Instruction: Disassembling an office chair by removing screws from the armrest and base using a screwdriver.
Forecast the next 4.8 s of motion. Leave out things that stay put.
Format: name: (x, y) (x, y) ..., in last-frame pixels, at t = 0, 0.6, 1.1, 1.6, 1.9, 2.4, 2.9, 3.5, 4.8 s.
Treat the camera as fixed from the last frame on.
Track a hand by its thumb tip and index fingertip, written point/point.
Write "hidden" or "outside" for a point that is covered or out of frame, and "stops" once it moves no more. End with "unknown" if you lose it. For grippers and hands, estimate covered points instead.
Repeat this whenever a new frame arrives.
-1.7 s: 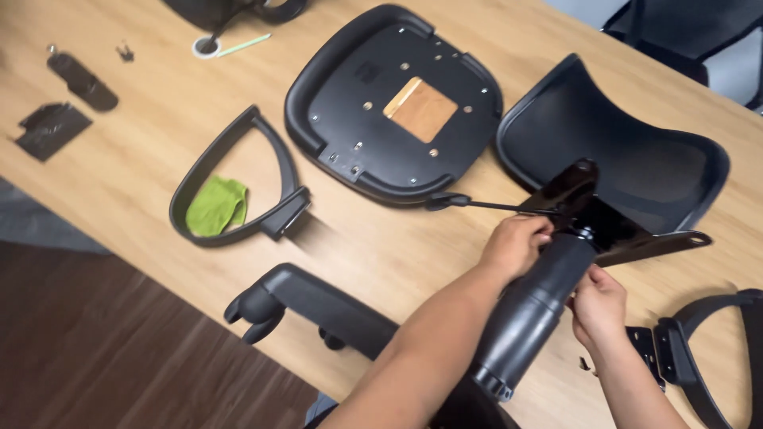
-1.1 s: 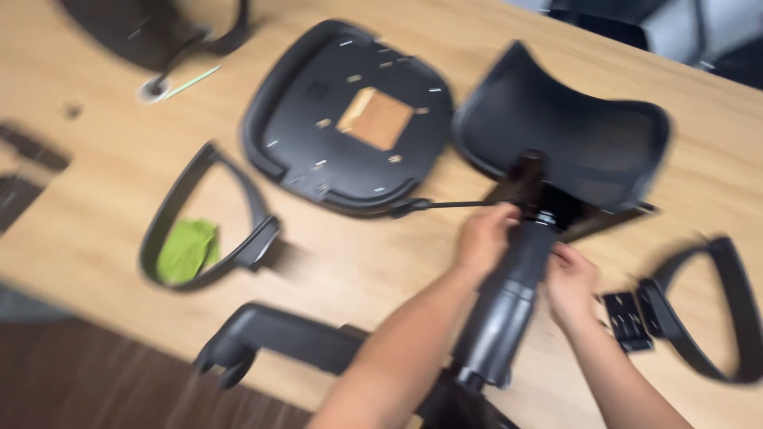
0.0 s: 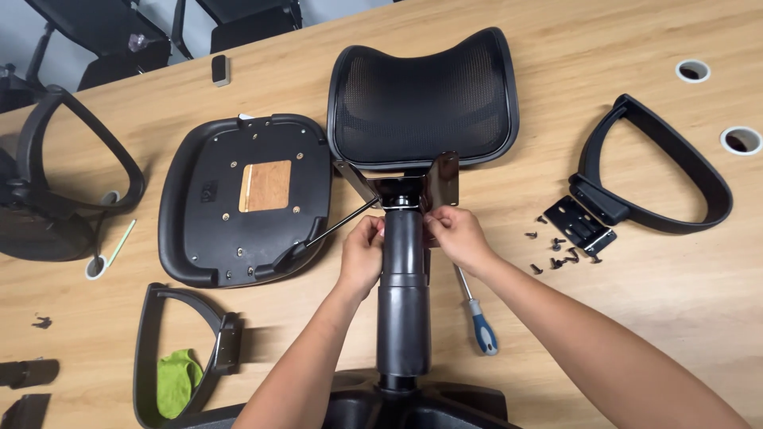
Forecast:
black chair base with gas cylinder and seat mechanism: (404, 281) (402, 286) (401, 290) (401, 291) (397, 290) (382, 287) (381, 295) (387, 295) (399, 296)
left hand: (386, 227)/(387, 233) (384, 229)/(385, 235) (384, 231)/(387, 233) (387, 232)/(389, 234) (380, 233)/(385, 234) (366, 237)/(371, 234) (364, 239)/(371, 240) (371, 236)/(377, 235) (378, 234)/(381, 236)
right hand: (429, 215)/(423, 220) (430, 217)/(427, 221) (430, 226)/(426, 225) (431, 225)/(423, 233) (428, 223)/(417, 231) (418, 229)/(415, 239) (426, 223)/(418, 232) (433, 226)/(424, 223) (428, 220)/(432, 241)

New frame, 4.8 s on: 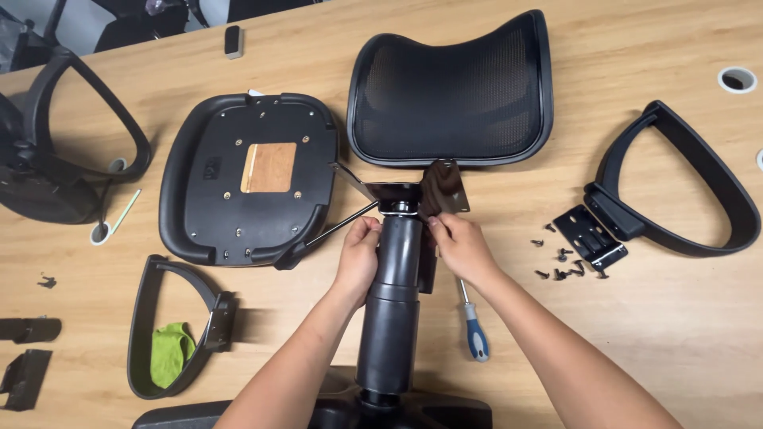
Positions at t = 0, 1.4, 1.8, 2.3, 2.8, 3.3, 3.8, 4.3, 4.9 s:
silver metal pin: hidden (430, 229) (474, 224) (475, 240) (530, 265) (586, 290) (595, 294) stops
small thin white cotter pin: hidden hidden hidden (462, 249) (522, 271) (579, 289) stops
left hand: (377, 228)/(380, 230) (374, 220)/(379, 228) (378, 224)/(381, 229) (459, 237)/(454, 238) (437, 233)/(437, 231) (380, 216)/(378, 222) (375, 210)/(374, 213) (383, 211)/(389, 227) (379, 207)/(386, 223)
right hand: (431, 218)/(433, 239) (452, 216)/(445, 241) (496, 222)/(488, 231) (483, 255)/(468, 251) (530, 281)/(530, 273) (584, 299)/(590, 305) (496, 286)/(495, 278) (405, 263)/(394, 256) (396, 251)/(415, 254)

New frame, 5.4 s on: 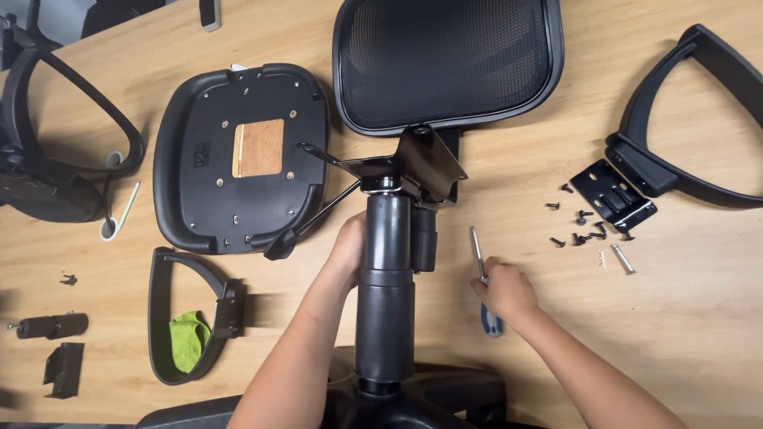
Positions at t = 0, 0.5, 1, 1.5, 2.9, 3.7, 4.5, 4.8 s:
blue-handled screwdriver: (485, 284) (451, 318) (456, 305) hidden hidden hidden hidden hidden
black chair base with gas cylinder and seat mechanism: (386, 278) (386, 280) (388, 276) (392, 278) (434, 261) (390, 288) stops
left hand: (369, 205)/(391, 217) (403, 270)/(407, 277) (397, 278)/(390, 272) (415, 287)/(418, 290) (450, 274)/(459, 270) (416, 281)/(417, 296) (418, 286)/(425, 297) (415, 288)/(423, 301)
right hand: (472, 284)/(489, 276) (458, 315)/(441, 304) (459, 307)/(452, 295) (411, 359)/(398, 328) (448, 380)/(435, 368) (406, 377)/(403, 372) (436, 290)/(421, 296) (423, 285)/(418, 296)

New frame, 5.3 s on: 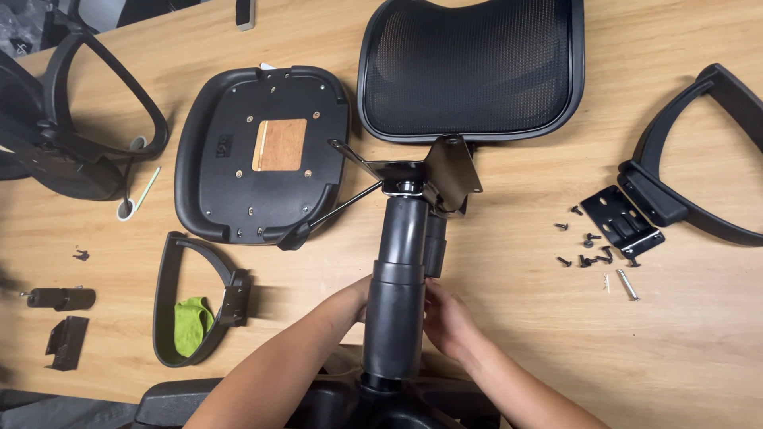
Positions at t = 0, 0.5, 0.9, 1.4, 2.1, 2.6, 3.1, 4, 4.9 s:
blue-handled screwdriver: hidden (377, 267) (375, 273) (377, 277) (380, 274) (380, 270) (370, 249) (356, 277) (357, 272)
left hand: (418, 276)/(426, 291) (389, 267)/(387, 271) (380, 252)/(382, 257) (381, 250)/(383, 255) (385, 251)/(386, 257) (387, 251)/(388, 257) (376, 238)/(386, 242) (373, 232)/(383, 233) (399, 213)/(397, 234)
right hand: (428, 281)/(416, 282) (430, 286)/(423, 285) (436, 283)/(421, 283) (432, 288)/(421, 290) (432, 287)/(413, 288) (433, 288)/(414, 291) (437, 286)/(421, 285) (539, 263)/(546, 255) (446, 250)/(435, 241)

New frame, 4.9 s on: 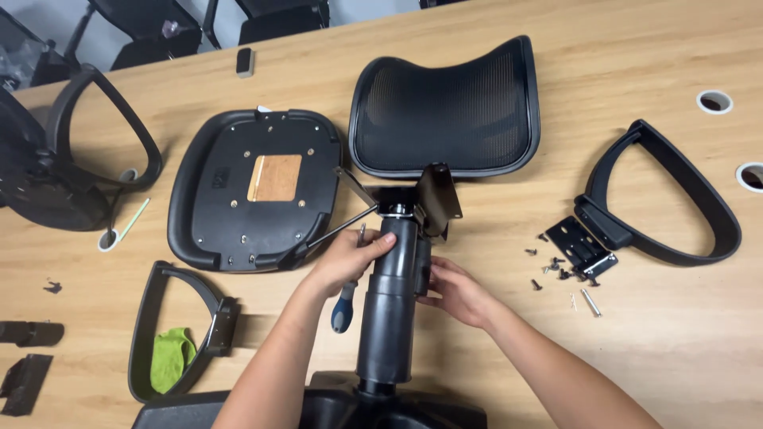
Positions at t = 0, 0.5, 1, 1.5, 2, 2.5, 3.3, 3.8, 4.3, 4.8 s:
blue-handled screwdriver: (349, 286) (349, 288) (353, 284) (359, 282) (360, 280) (365, 295) (361, 303) stops
black chair base with gas cylinder and seat mechanism: (391, 286) (391, 292) (389, 295) (389, 295) (390, 295) (392, 298) (394, 296) (395, 299) (391, 298) (390, 304)
left hand: (391, 231)/(388, 251) (396, 238)/(392, 253) (393, 239)/(388, 257) (398, 237)/(400, 248) (400, 238)/(399, 248) (376, 227)/(393, 252) (409, 254)/(404, 258) (406, 255)/(402, 260) (400, 255)/(398, 260) (398, 256)/(396, 262)
right hand: (430, 269)/(419, 262) (408, 260)/(398, 263) (416, 248)/(403, 252) (404, 248)/(409, 256) (410, 250)/(396, 256) (412, 266)/(399, 264) (401, 267)/(397, 271) (404, 270)/(397, 274) (406, 268)/(394, 266) (407, 271)/(396, 274)

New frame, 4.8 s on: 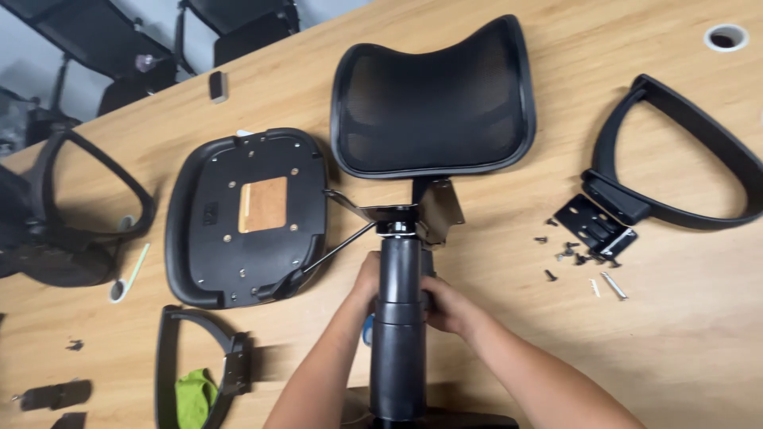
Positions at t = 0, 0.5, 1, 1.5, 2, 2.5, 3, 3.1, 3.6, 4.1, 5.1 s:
left hand: (402, 263)/(401, 268) (406, 266)/(403, 270) (408, 266)/(401, 271) (412, 269)/(402, 272) (410, 269)/(397, 271) (403, 265)/(392, 268) (399, 264)/(385, 259) (400, 265)/(387, 260) (407, 272)/(393, 268) (404, 271)/(388, 266) (363, 233)/(402, 259)
right hand: (411, 279)/(401, 282) (411, 283)/(400, 286) (427, 275)/(406, 282) (427, 280)/(414, 280) (425, 279)/(416, 277) (424, 280)/(415, 275) (420, 280)/(418, 277) (424, 279)/(413, 279) (425, 273)/(413, 276) (421, 278)/(416, 274) (417, 264)/(416, 264)

